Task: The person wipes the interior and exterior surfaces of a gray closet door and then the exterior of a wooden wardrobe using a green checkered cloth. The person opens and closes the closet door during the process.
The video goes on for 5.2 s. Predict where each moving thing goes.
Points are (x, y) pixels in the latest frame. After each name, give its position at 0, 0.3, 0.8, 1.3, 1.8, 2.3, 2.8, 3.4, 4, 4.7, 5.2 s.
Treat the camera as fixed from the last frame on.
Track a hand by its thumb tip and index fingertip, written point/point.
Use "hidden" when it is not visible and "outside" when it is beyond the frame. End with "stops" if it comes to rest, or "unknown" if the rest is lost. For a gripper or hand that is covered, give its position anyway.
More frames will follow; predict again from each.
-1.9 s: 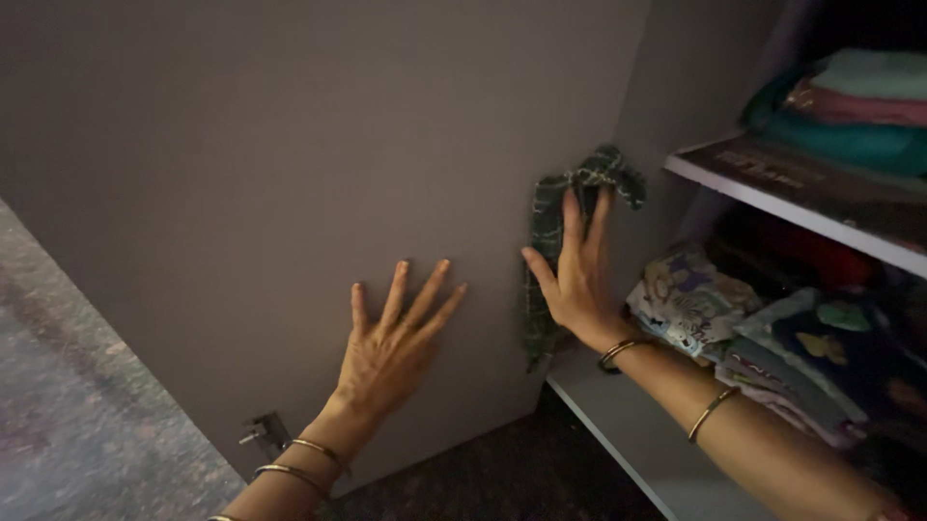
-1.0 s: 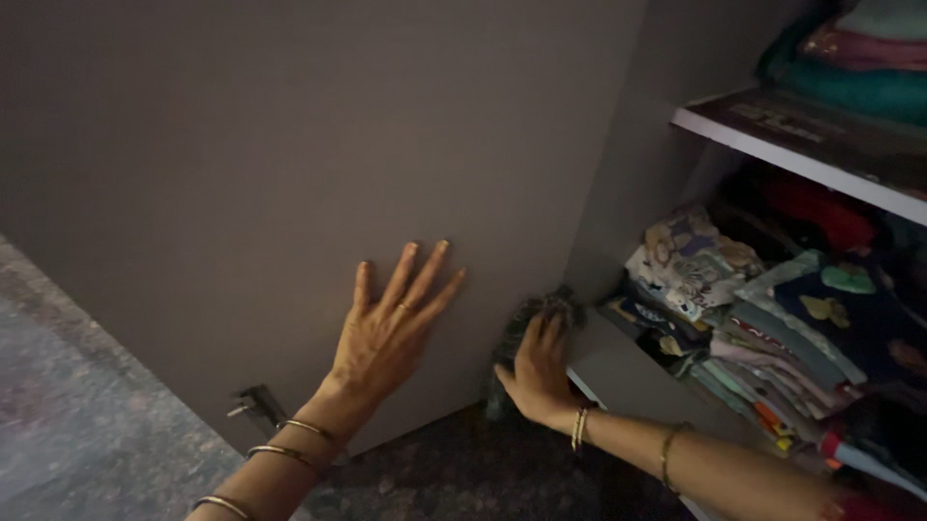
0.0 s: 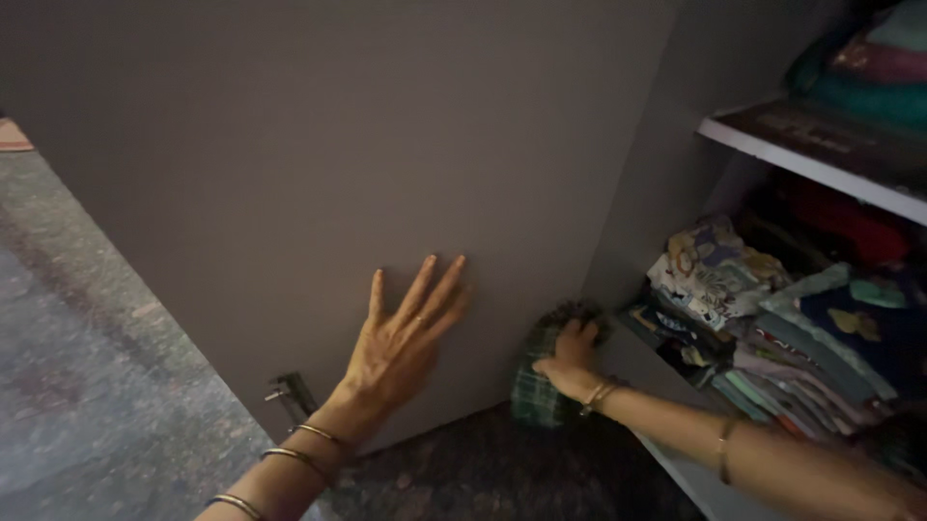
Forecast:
green checkered cloth: (547, 368) (581, 206) (529, 251) (455, 339) (345, 308) (269, 326) (403, 365) (406, 406) (260, 453) (282, 478) (274, 475)
wooden wardrobe door with gray inside and latch bolt: (362, 195) (353, 196) (381, 202) (394, 199) (395, 188) (414, 174) (412, 192) (397, 208) (396, 219) (399, 232) (396, 230)
left hand: (419, 337)/(471, 288) (377, 342)/(429, 302) (267, 381)/(244, 352) (235, 358)/(187, 345) (234, 370)/(200, 355) (229, 402)/(211, 380) (247, 402)/(235, 374) (253, 402)/(242, 384) (194, 406)/(232, 377) (204, 413)/(236, 388) (202, 417)/(237, 391)
right hand: (541, 359)/(576, 310) (565, 269)/(587, 211) (527, 300)/(505, 284) (445, 375)/(420, 378) (301, 361)/(260, 346) (236, 365)/(181, 361) (402, 392)/(359, 394) (387, 447)/(357, 436) (287, 499)/(249, 446) (305, 519)/(275, 455) (290, 517)/(269, 448)

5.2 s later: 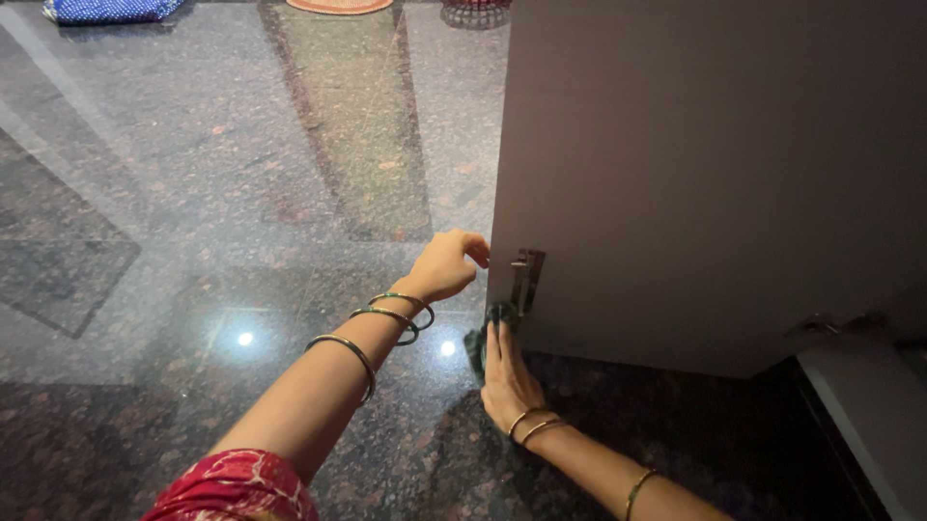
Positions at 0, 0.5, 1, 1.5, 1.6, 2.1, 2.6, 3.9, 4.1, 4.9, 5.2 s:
green checkered cloth: (490, 336) (486, 339) (577, 299) (630, 320) (608, 278) (651, 325) (706, 318) (724, 333) (763, 303) (784, 347) (628, 374)
wooden wardrobe door with gray inside and latch bolt: (695, 174) (698, 168) (710, 166) (730, 153) (736, 154) (693, 155) (695, 153) (684, 159) (651, 151) (653, 176) (654, 177)
left hand: (462, 267)/(488, 259) (466, 276)/(485, 264) (472, 295)/(479, 282) (503, 343)/(505, 329) (510, 338)/(517, 324) (522, 335)/(529, 336) (575, 317)/(600, 308) (586, 320)/(608, 308) (594, 322)/(618, 309) (639, 332)/(670, 322) (628, 336)/(673, 329)
right hand: (490, 373)/(494, 314) (486, 370)/(494, 314) (566, 330)/(539, 300) (604, 339)/(564, 323) (606, 306)/(569, 287) (650, 340)/(619, 328) (699, 336)/(660, 331) (720, 351)/(686, 345) (769, 347)/(740, 330) (803, 339)/(860, 334) (678, 353)/(720, 348)

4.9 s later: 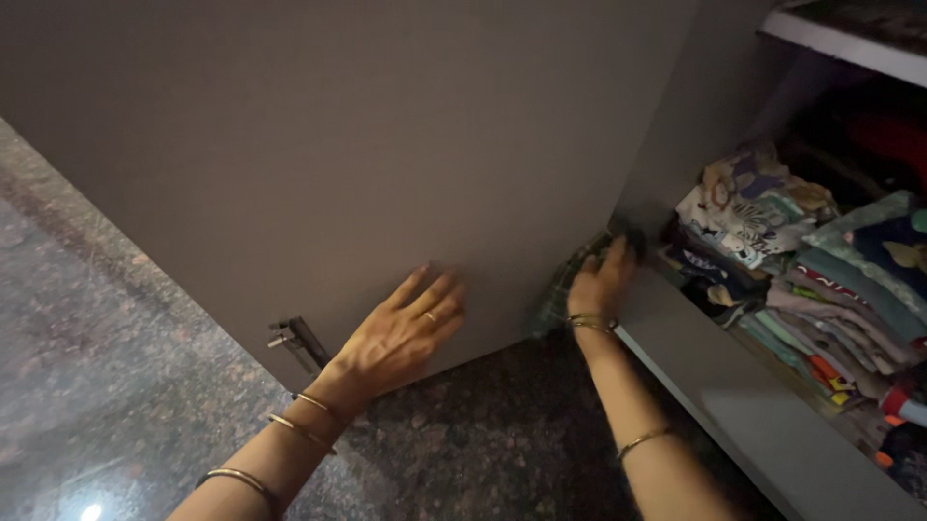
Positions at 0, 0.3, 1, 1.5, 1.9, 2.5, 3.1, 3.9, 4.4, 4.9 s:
green checkered cloth: (579, 278) (474, 362) (585, 280) (538, 290) (512, 301) (515, 251) (428, 251) (342, 310) (243, 386) (354, 393)
wooden wardrobe door with gray inside and latch bolt: (369, 166) (373, 166) (378, 166) (371, 166) (378, 158) (395, 158) (411, 161) (399, 158) (394, 166) (387, 180)
left hand: (433, 339)/(458, 313) (426, 347)/(466, 318) (427, 352)/(459, 327) (377, 379)/(405, 348) (308, 396)/(301, 372) (282, 367)/(255, 334) (252, 377)/(237, 340) (254, 376)/(241, 347) (233, 377)/(239, 349) (199, 394)/(229, 354)
right hand: (589, 264)/(627, 240) (508, 320)/(541, 297) (574, 309)/(587, 272) (565, 281)/(600, 277) (517, 287)/(564, 268) (477, 283)/(519, 253) (430, 310)/(410, 285) (349, 354)/(324, 334) (279, 447)/(249, 413) (352, 415)/(332, 398)

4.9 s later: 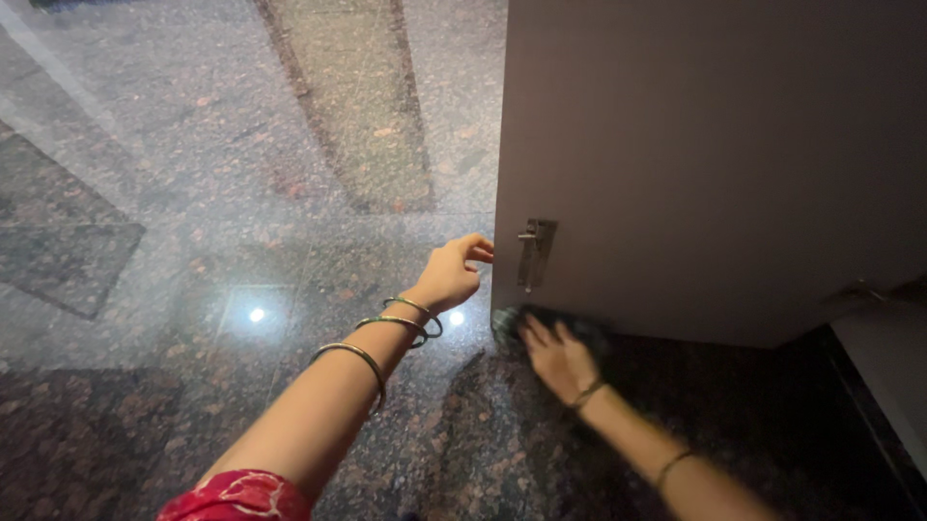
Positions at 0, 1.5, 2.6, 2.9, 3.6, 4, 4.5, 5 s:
green checkered cloth: (547, 329) (530, 313) (712, 316) (617, 333) (616, 302) (524, 318) (532, 304) (583, 367)
wooden wardrobe door with gray inside and latch bolt: (702, 159) (702, 162) (703, 148) (706, 162) (715, 158) (713, 159) (699, 160) (695, 177)
left hand: (464, 272)/(492, 253) (475, 268)/(490, 251) (502, 293)/(496, 263) (503, 293)/(498, 268) (492, 301)/(497, 266) (508, 303)/(498, 266) (459, 300)/(479, 281) (469, 303)/(486, 288)
right hand: (539, 345)/(528, 324) (529, 334)/(506, 313) (735, 307)/(785, 304) (642, 325)/(672, 321) (614, 329)/(642, 296) (541, 349)/(518, 318) (528, 328)/(509, 308) (608, 332)/(603, 301)

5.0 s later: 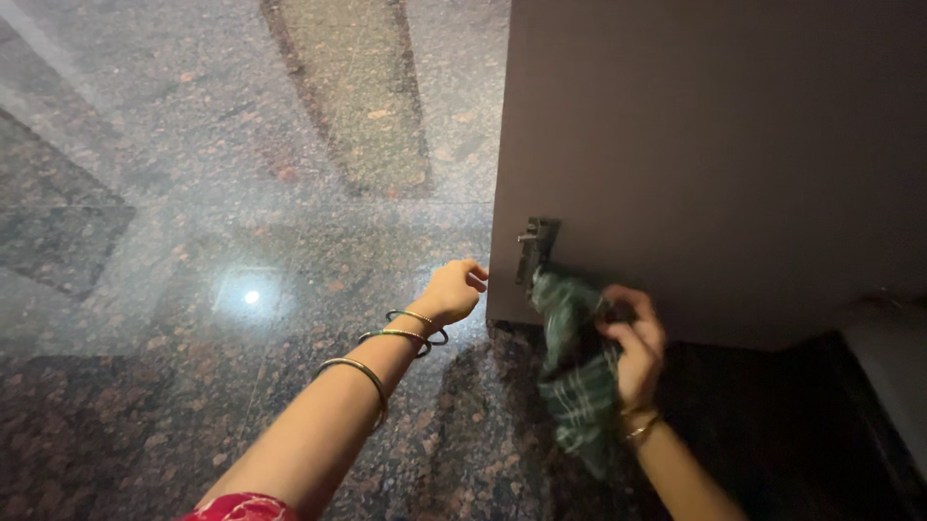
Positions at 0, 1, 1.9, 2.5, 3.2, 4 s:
green checkered cloth: (579, 362) (593, 326) (737, 325) (714, 324) (483, 363) (527, 432)
wooden wardrobe door with gray inside and latch bolt: (702, 166) (697, 159) (728, 155) (712, 151) (720, 165) (870, 182)
left hand: (463, 291)/(481, 276) (529, 281)/(496, 250) (493, 279)/(500, 249) (507, 276)/(507, 242) (494, 275)/(510, 255) (537, 357)/(552, 366)
right hand: (607, 326)/(602, 295) (564, 344)/(532, 315) (736, 347)/(735, 314) (701, 321)/(766, 310) (500, 358)/(501, 319) (548, 432)/(545, 359)

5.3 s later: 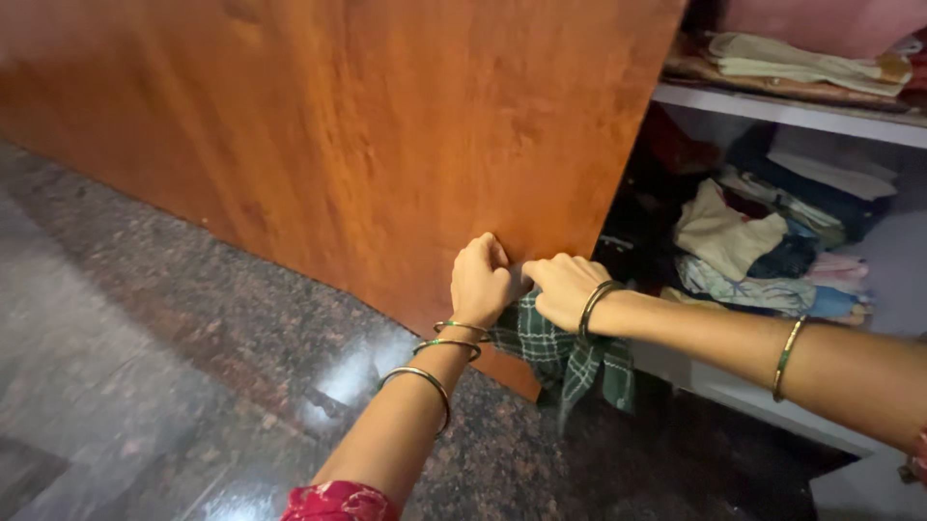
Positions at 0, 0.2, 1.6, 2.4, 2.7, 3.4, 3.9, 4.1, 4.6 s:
green checkered cloth: (568, 350) (568, 343) outside (861, 297) (649, 236) (629, 271) (712, 176) (801, 143) outside
wooden wardrobe door with gray inside and latch bolt: (485, 166) (493, 171) (576, 46) stops
wooden wardrobe door with gray inside and keyhole: (876, 495) (876, 495) (876, 495) outside outside outside outside outside outside
left hand: (498, 265)/(499, 262) (504, 269)/(503, 259) outside outside (674, 144)/(686, 130) (646, 209)/(673, 185) (729, 59)/(734, 59) (808, 5)/(807, 10) outside
right hand: (550, 292)/(531, 285) (553, 293)/(532, 282) outside unknown

